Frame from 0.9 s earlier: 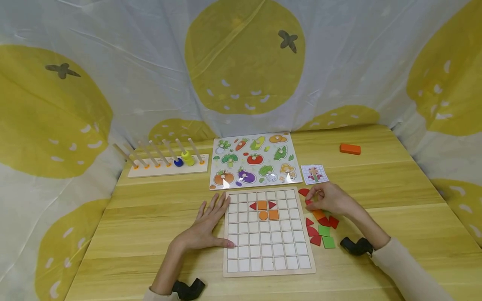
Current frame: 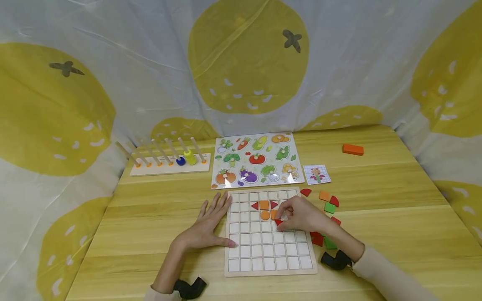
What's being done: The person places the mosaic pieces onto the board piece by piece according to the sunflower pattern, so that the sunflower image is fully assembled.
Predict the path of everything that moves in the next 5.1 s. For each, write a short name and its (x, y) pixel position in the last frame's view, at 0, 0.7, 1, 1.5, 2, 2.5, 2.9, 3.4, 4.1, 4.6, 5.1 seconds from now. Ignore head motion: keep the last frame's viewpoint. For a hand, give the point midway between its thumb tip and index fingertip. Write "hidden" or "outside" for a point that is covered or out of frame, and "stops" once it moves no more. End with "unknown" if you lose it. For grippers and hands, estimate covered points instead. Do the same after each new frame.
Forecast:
orange square mosaic piece: (319, 215) (319, 215) (319, 215) (319, 215) (319, 215) (319, 215) (319, 212) (317, 207) (313, 204) (273, 223) (269, 224)
right hand: (274, 226) (272, 226) (271, 226) (269, 226) (290, 210) (313, 207) (313, 212) (314, 208) (310, 206) (272, 225) (265, 227)

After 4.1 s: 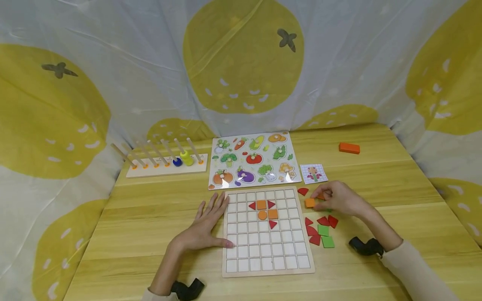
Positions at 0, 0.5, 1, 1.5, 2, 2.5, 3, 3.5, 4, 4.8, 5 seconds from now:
orange square mosaic piece: (310, 203) (270, 223) (266, 224) stops
red triangle mosaic piece: (308, 222) (308, 222) (308, 222) (308, 222) (308, 222) (308, 222) (308, 222) (306, 218) (304, 213) (309, 204) (309, 207)
right hand: (307, 206) (269, 225) (263, 227) (260, 228) (258, 228) (292, 206) (304, 221) (301, 220) (301, 214) (304, 207) (303, 209)

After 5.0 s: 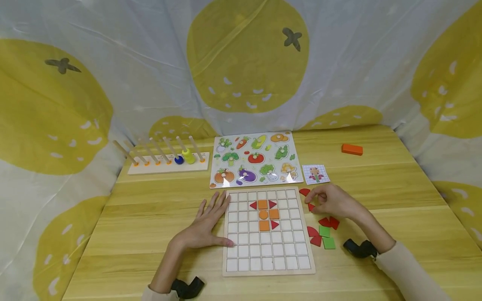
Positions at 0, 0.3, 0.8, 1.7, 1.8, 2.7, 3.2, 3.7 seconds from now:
red triangle mosaic piece: (311, 207) (311, 208) (308, 204) (255, 225) stops
right hand: (305, 209) (307, 211) (303, 208) (252, 228) (251, 228) (251, 228) (254, 223) (298, 202)

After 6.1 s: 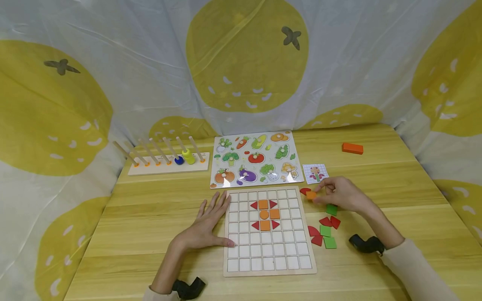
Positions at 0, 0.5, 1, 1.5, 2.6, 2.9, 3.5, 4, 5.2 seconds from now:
orange square mosaic piece: (311, 195) (265, 213) (256, 215) stops
green square mosaic piece: (331, 209) (331, 209) (331, 209) (331, 209) (332, 210) (332, 210) (321, 210) (320, 207) (268, 236)
right hand: (309, 199) (264, 215) (253, 217) (251, 217) (297, 203) (328, 211) (317, 213) (318, 209) (266, 238)

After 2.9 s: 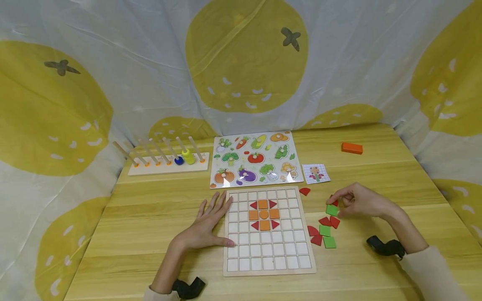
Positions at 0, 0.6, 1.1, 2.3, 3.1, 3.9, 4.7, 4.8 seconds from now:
green square mosaic piece: (331, 210) (320, 210) (320, 207) (268, 236) stops
right hand: (327, 211) (317, 213) (317, 208) (266, 238) (262, 239) (299, 223) (317, 231) (316, 229)

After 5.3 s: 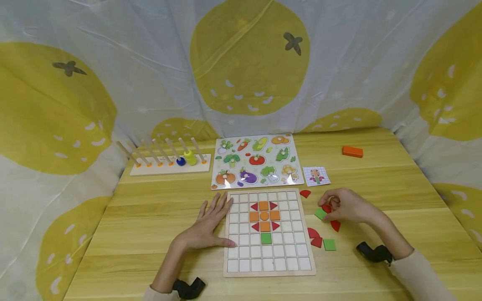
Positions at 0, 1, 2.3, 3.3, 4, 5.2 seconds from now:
green square mosaic piece: (321, 214) (316, 209) (269, 249) stops
right hand: (317, 215) (313, 212) (267, 252) (263, 254) (265, 244) (323, 208)

